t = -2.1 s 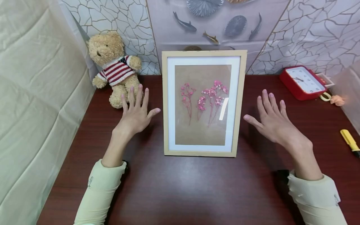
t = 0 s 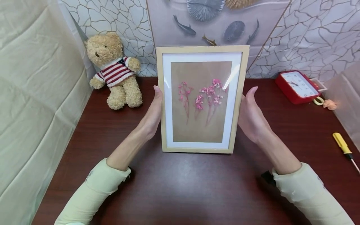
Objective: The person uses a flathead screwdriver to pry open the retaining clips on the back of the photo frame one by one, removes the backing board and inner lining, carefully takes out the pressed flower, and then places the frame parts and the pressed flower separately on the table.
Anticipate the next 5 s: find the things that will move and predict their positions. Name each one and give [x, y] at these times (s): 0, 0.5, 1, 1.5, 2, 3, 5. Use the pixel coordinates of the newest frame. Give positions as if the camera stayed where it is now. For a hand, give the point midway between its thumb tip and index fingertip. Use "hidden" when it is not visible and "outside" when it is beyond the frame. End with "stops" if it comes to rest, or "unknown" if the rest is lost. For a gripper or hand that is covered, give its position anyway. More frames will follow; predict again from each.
wooden photo frame: [201, 101] [202, 94] [206, 101] [203, 129] [200, 134] [198, 134] [197, 135]
left hand: [164, 84] [155, 82] [158, 82] [159, 99] [165, 109] [172, 113] [182, 118]
right hand: [243, 83] [248, 76] [255, 82] [249, 96] unknown

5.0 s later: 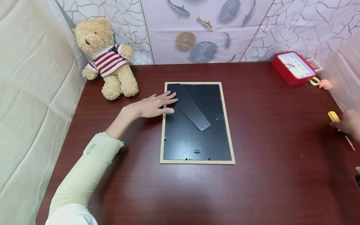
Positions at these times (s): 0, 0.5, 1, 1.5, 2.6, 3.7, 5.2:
yellow-handled flathead screwdriver: hidden hidden [318, 100] [277, 98] [215, 126] [184, 134] [168, 129]
left hand: [180, 106] [174, 115] stops

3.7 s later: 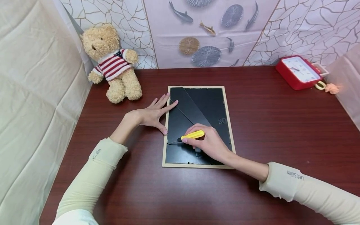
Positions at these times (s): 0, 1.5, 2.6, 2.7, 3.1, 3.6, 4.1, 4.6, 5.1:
wooden photo frame: [198, 125] [198, 125] [198, 125] [198, 125] [198, 126] [202, 128] [206, 125] [208, 122] [212, 120]
yellow-handled flathead screwdriver: [186, 137] [170, 133] [242, 90] [241, 90] [234, 88] [248, 93] [266, 106] [270, 113] [274, 124]
left hand: [177, 117] [177, 117] [173, 121] [171, 126] [172, 147] [171, 142] [158, 136] [163, 122] [176, 116]
right hand: [187, 139] [171, 138] [226, 87] [225, 86] [223, 89] [237, 96] [253, 108] [262, 118] [265, 130]

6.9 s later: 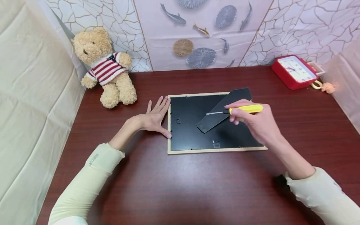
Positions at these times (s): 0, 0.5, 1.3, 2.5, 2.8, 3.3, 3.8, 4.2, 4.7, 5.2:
yellow-handled flathead screwdriver: [235, 111] [202, 120] [188, 125] [183, 122] [184, 122] [173, 120] [173, 120] [194, 105] [189, 109] [187, 106]
right hand: [232, 109] [202, 120] [188, 126] [182, 125] [182, 126] [175, 128] [175, 125] [193, 106] [189, 109] [186, 107]

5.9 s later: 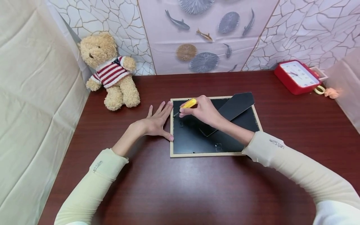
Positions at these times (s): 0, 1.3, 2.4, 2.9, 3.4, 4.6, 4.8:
wooden photo frame: [216, 126] [216, 126] [217, 125] [211, 129] [212, 130] [207, 131] [207, 131]
yellow-handled flathead screwdriver: [186, 106] [171, 104] [248, 88] [254, 101] [259, 118] [259, 115] [241, 112]
left hand: [178, 120] [177, 121] [178, 142] [164, 128] [166, 125] [180, 111] [181, 111]
right hand: [184, 110] [175, 110] [244, 92] [249, 106] [252, 125] [247, 113] [235, 103]

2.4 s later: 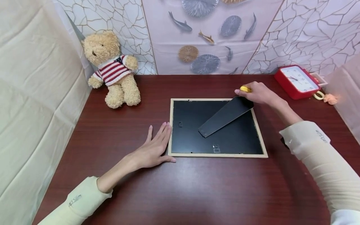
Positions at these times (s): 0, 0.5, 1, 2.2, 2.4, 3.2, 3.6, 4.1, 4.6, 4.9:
wooden photo frame: [216, 126] [210, 130] [211, 131] [206, 132] stops
yellow-handled flathead screwdriver: [248, 91] [253, 104] [257, 121] [258, 118] [240, 114] [196, 102] [192, 102] [187, 98] [192, 100] [183, 99]
left hand: [177, 142] [164, 128] [165, 124] [180, 111] stops
right hand: [244, 95] [249, 109] [251, 128] [246, 115] [234, 105] [197, 104] [192, 104] [186, 102] [190, 102] [183, 104]

